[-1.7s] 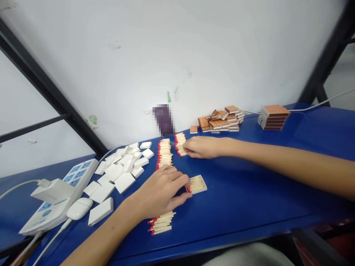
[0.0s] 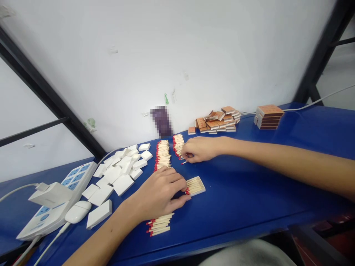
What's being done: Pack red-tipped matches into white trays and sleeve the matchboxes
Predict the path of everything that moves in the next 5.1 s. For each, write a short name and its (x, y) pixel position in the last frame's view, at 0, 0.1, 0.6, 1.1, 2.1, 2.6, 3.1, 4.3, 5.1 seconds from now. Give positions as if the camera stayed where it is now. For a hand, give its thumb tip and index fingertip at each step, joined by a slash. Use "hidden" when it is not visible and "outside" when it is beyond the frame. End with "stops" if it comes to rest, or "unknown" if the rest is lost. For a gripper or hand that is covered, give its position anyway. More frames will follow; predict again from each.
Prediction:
right hand: (191, 159)/(190, 162) (189, 160)/(188, 159) (187, 158)/(190, 159) (187, 156)/(189, 158) (192, 155)/(191, 160) (192, 155)/(189, 158) (190, 152)/(190, 156) (189, 161)/(189, 159) (194, 165)/(192, 163)

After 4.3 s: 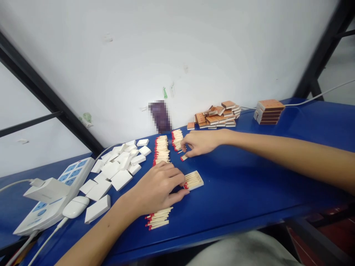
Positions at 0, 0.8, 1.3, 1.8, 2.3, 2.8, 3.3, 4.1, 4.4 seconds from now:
small bunch of red-tipped matches: (184, 157) (185, 159) (186, 159) (187, 161) (188, 162) (188, 163) (189, 176) (190, 180) (190, 181)
left hand: (189, 190)/(181, 189) (189, 191)/(181, 189) (189, 190)/(181, 190) (188, 191)/(181, 190) (188, 191)/(181, 190) (188, 191)/(178, 191) (189, 191)/(177, 193) (190, 192)/(189, 181) (189, 191)/(188, 183)
right hand: (188, 156)/(187, 154) (193, 160)/(190, 159) (193, 161)/(189, 157) (195, 162)/(193, 161) (196, 162)/(193, 161) (197, 164)/(195, 163) (199, 177)/(196, 176) (196, 179)/(198, 181) (195, 182)/(196, 182)

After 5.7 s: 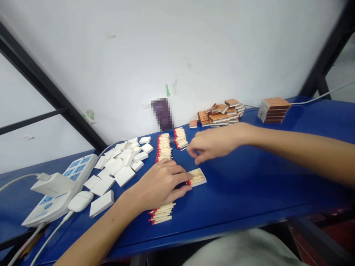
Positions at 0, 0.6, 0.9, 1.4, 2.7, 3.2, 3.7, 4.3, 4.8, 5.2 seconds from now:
orange matchbox sleeve: (207, 140) (205, 148) (209, 171) (207, 173) (205, 170) (274, 130) (275, 128) stops
orange matchbox sleeve: (193, 124) (193, 124) (193, 124) (193, 124) (193, 124) (193, 124) (193, 124) (191, 121) (193, 133) (200, 136)
empty white matchbox tray: (148, 148) (148, 148) (148, 148) (148, 148) (148, 148) (148, 148) (148, 148) (146, 149) (140, 143) (172, 143)
left hand: (191, 187)/(194, 180) (191, 186)/(196, 170) (191, 186)/(195, 173) (191, 189)/(195, 176) (194, 191)/(197, 180) (188, 180)/(192, 175) (149, 142)/(148, 140) (151, 149)/(151, 146) (143, 142)/(145, 142) (164, 145)/(170, 147)
right hand: (199, 164)/(200, 161) (214, 156)/(206, 148) (224, 184)/(206, 170) (219, 189)/(209, 171) (216, 178)/(207, 170) (281, 131)/(282, 130) (263, 120)/(259, 120) (192, 129)/(190, 127) (198, 138)/(194, 139) (207, 141)/(205, 144)

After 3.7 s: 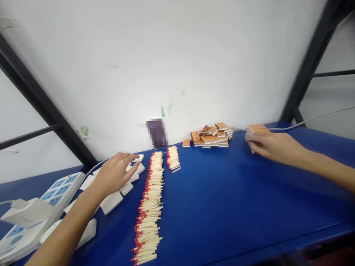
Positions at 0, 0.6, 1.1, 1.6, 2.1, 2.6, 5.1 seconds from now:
orange matchbox sleeve: (186, 143) (185, 141) (186, 153) (192, 157) (194, 156) stops
empty white matchbox tray: (140, 168) (138, 168) (132, 162) (163, 165) (188, 197) (185, 194) (185, 194)
left hand: (141, 164)/(140, 161) (142, 169)/(143, 166) (135, 163)/(138, 162) (155, 169)/(161, 172) (186, 209)/(183, 207) (160, 172)/(151, 186) unknown
right hand: (249, 145)/(246, 145) (185, 148)/(183, 147) (190, 159)/(187, 159) (198, 164)/(197, 166) (199, 165)/(200, 167) (181, 169)/(175, 165) (180, 172)/(180, 174)

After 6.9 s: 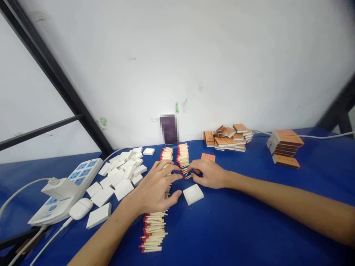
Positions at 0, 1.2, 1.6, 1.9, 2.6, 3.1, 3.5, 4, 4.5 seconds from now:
left hand: (180, 191)/(186, 179) (183, 198)/(188, 178) (186, 190)/(186, 173) (181, 179)/(180, 182) (186, 199)/(184, 187) stops

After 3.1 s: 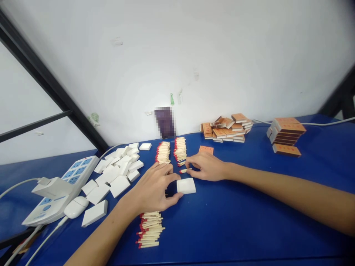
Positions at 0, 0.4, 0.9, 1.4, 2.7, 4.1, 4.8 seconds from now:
right hand: (188, 171)/(189, 171) (189, 168)/(185, 168) (189, 167)/(184, 167) (189, 166)/(185, 167) (188, 167)/(182, 166) (189, 167)/(186, 168) (188, 168)/(181, 165)

